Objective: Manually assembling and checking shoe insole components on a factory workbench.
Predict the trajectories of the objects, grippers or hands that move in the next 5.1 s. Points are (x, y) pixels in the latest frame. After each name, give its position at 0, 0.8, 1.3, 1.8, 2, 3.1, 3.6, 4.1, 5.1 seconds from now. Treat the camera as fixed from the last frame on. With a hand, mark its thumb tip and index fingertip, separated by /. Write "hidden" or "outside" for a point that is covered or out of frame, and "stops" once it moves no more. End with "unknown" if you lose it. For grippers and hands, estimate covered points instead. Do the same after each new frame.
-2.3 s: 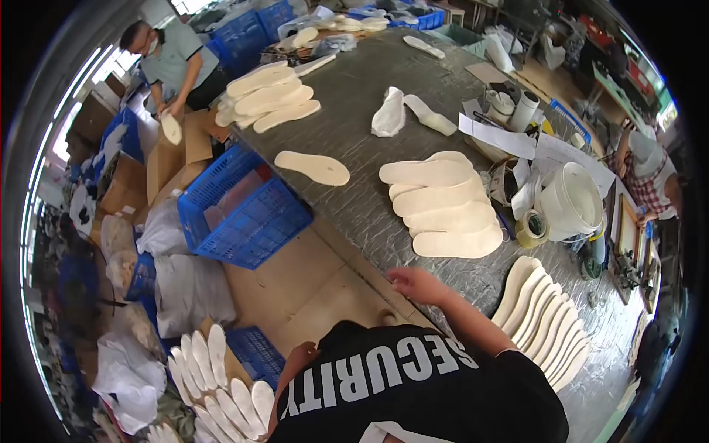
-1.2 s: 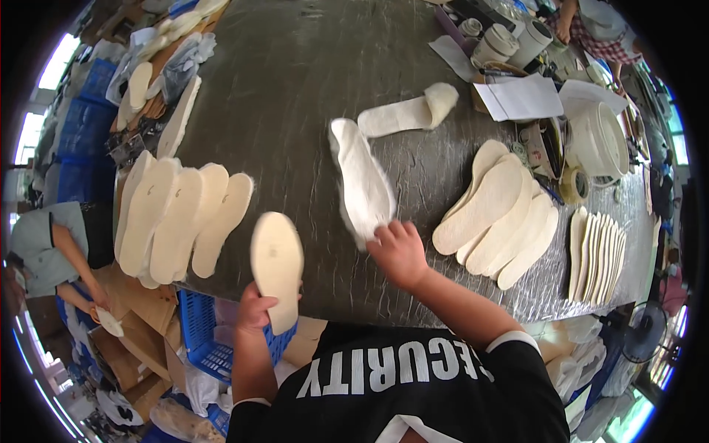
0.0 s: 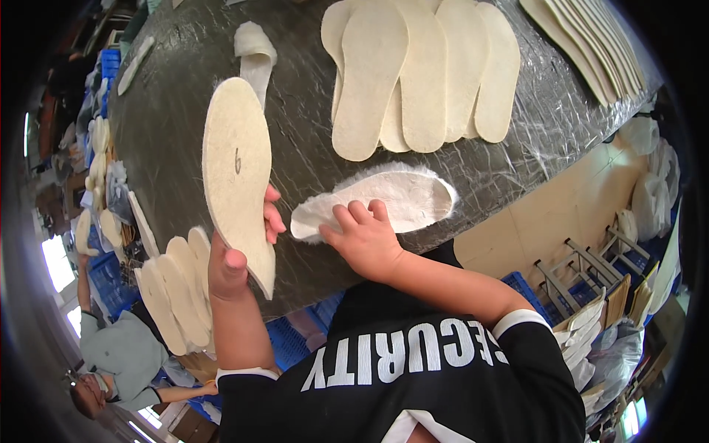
cream felt insole marked 6: (239, 183) (379, 212) (334, 208) (352, 266) (389, 282) (428, 232) (420, 229) (409, 224) (411, 229)
white fleece insole liner: (377, 203) (408, 213) (383, 224) (397, 216) (395, 217) (426, 206) (422, 207) (418, 224) (427, 213)
left hand: (227, 269)/(264, 185) (333, 289)/(315, 202) (284, 244)/(312, 202) (301, 271)/(320, 240) (328, 277)/(339, 251) (358, 269)/(369, 223) (352, 264)/(372, 220) (346, 262)/(367, 219) (348, 266)/(366, 222)
right hand: (338, 246)/(331, 220) (353, 273)/(339, 250) (359, 275)/(345, 255) (363, 281)/(352, 266) (369, 297)/(362, 273) (453, 228)/(442, 207) (447, 230)/(434, 212) (450, 222)/(441, 220) (451, 214)/(450, 217)

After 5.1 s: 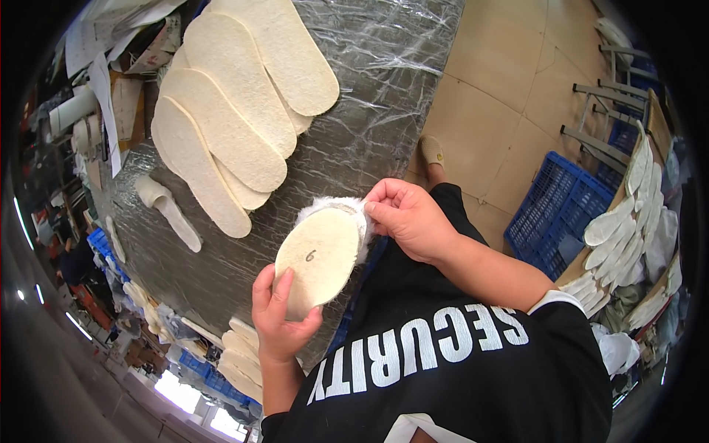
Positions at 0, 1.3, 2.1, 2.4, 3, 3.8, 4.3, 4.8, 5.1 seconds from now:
cream felt insole marked 6: (317, 261) (320, 254) (326, 226) (327, 226) (327, 224) (337, 241) (336, 242) (333, 247) (329, 254)
white fleece insole liner: (350, 214) (351, 211) (361, 223) (361, 224) (357, 221) (322, 216) (322, 217) (324, 217) (314, 238)
left hand: (312, 307)/(290, 273) (311, 301)/(291, 262) (321, 274)/(304, 235) (322, 274)/(302, 235) (326, 268)/(304, 232) (340, 277)/(314, 243) (311, 257)/(304, 258) (311, 249)/(306, 251) (297, 294)/(290, 287)
right hand: (363, 205)/(365, 208) (361, 207)/(362, 210) (378, 275)/(364, 264) (375, 270)/(359, 256) (375, 278)/(365, 268) (373, 259)/(371, 233) (363, 265)/(355, 221) (366, 281)/(311, 238) (366, 269)/(312, 228)

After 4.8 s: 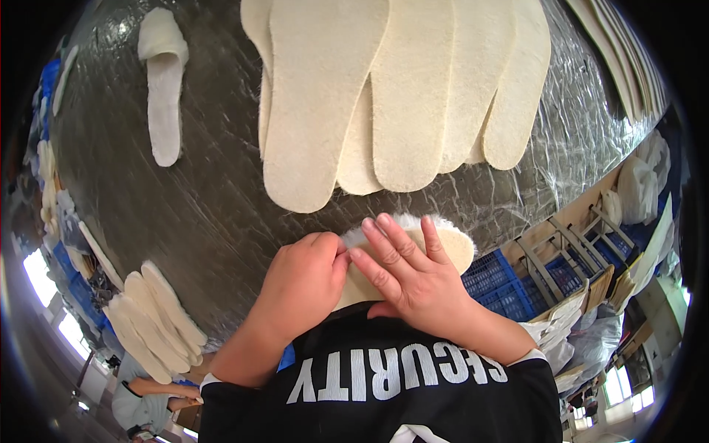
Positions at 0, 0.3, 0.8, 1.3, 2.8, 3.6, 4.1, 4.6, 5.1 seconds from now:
cream felt insole marked 6: (371, 269) (359, 272) (340, 288) (338, 281) (345, 268) (333, 273) (337, 283) (333, 298) (334, 317)
white fleece insole liner: (371, 229) (341, 243) (299, 267) (301, 256) (302, 248) (301, 249) (314, 262) (311, 293) (319, 300)
left hand: (341, 257)/(331, 254) (283, 293)/(276, 280) (273, 277)/(278, 268) (293, 272)/(295, 268) (284, 276)/(288, 277) (285, 284)/(280, 280) (300, 291)/(297, 279) (300, 327)/(270, 309) (305, 318)/(280, 311)
right hand: (380, 314)/(358, 250) (381, 301)/(364, 239) (335, 307)/(303, 283) (343, 291)/(301, 262) (341, 280)/(305, 252) (339, 273)/(304, 246) (333, 294)/(304, 282) (331, 301)/(323, 289) (320, 309)/(318, 287)

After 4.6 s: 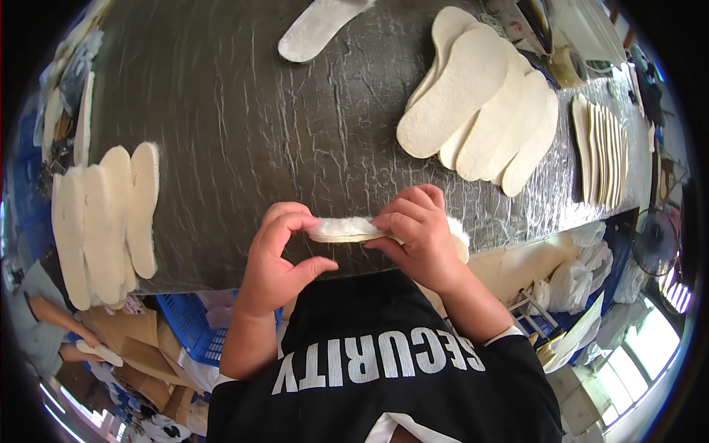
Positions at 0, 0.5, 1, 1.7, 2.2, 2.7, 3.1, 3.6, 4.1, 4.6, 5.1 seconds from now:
cream felt insole marked 6: (388, 236) (374, 259) (375, 266) (353, 268) (348, 271) (340, 272) (376, 237) (402, 265) (401, 290) (409, 295) (404, 299)
white fleece insole liner: (366, 227) (368, 237) (350, 244) (328, 236) (331, 236) (326, 237) (367, 255) (403, 283) (402, 306) (410, 313) (408, 318)
left hand: (334, 261)/(318, 229) (339, 255)/(335, 231) (332, 255)/(338, 245) (308, 241)/(306, 237) (303, 238)/(303, 237) (306, 236)/(304, 229) (330, 261)/(313, 222) (359, 272)/(366, 268) (360, 286)/(369, 286) (365, 310)/(373, 308) (365, 301)/(368, 300)
right hand: (370, 246)/(378, 227) (361, 248)/(365, 228) (338, 232)/(340, 236) (335, 244)/(331, 233) (333, 265)/(332, 244) (323, 249)/(326, 238) (352, 201)/(345, 213) (340, 260)/(334, 262) (347, 260)/(342, 269) (371, 272)/(354, 276) (365, 275)/(349, 285)

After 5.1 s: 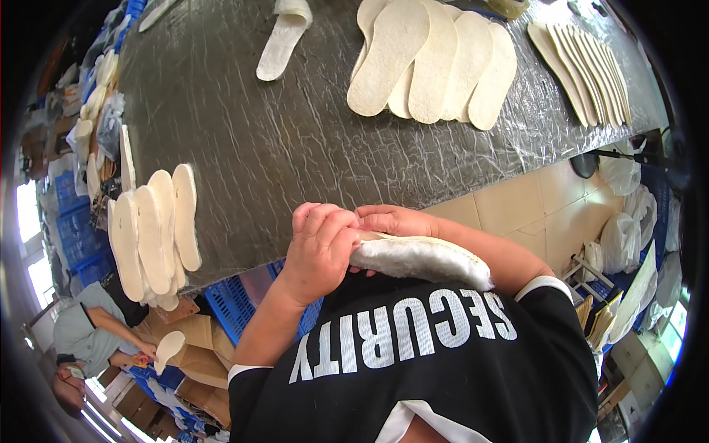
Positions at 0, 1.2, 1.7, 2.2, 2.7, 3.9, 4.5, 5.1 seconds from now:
cream felt insole marked 6: (393, 238) (369, 238) (362, 236) (362, 238) (347, 171) (350, 200) (356, 213) (371, 228)
white fleece insole liner: (401, 257) (365, 249) (371, 254) (359, 251) (342, 146) (337, 188) (344, 202) hidden
left hand: (354, 241)/(352, 238) (334, 253)/(326, 235) (335, 246)/(335, 241) (326, 252)/(322, 236) (310, 224)/(307, 218) (333, 205)/(325, 188) (334, 213)/(332, 204) (346, 233)/(343, 228)
right hand: (352, 220)/(346, 236) (379, 244)/(384, 237) (374, 244)/(378, 238) (379, 247)/(382, 241) (371, 218)/(356, 195) (345, 196)/(337, 174) (350, 211)/(352, 197) (359, 218)/(364, 219)

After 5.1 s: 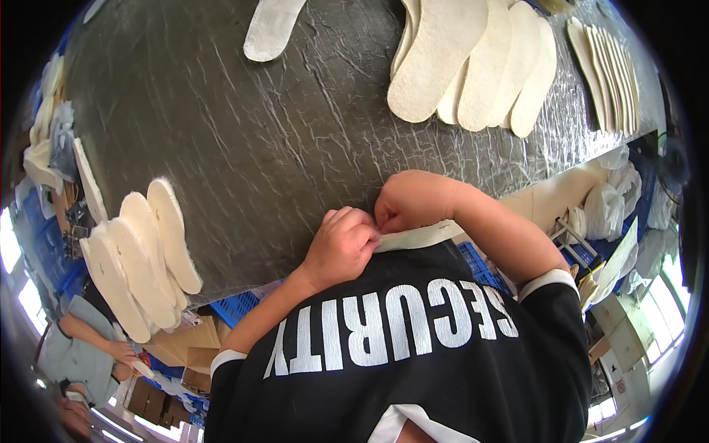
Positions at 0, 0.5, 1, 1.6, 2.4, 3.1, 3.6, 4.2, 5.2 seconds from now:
cream felt insole marked 6: (401, 239) (406, 237) (401, 237) (395, 241) (359, 221) (291, 211) (113, 278) stops
white fleece insole liner: hidden hidden hidden (365, 231) (327, 201) (240, 206) hidden hidden hidden
cream felt insole: (439, 53) (439, 53) (439, 53) (439, 53) (439, 53) (439, 53) (439, 53) (442, 0) (313, 226)
curled white fleece liner: (274, 24) (274, 24) (274, 24) (274, 24) (274, 24) (274, 24) (274, 24) (274, 24) (311, 37)
left hand: (373, 245)/(371, 241) (373, 247)/(372, 243) (370, 238)/(367, 235) (366, 238)/(364, 227) (328, 259)/(314, 238) (281, 274)/(273, 251) (134, 269)/(129, 269) (363, 65)/(374, 82) (281, 94)/(273, 84)
right hand: (387, 229)/(391, 227) (390, 229)/(388, 227) (387, 225)/(385, 223) (378, 230)/(379, 223) (374, 237)/(358, 231) (326, 216)/(304, 207) (424, 139)/(431, 125) (415, 118)/(424, 98) (370, 123)/(382, 96)

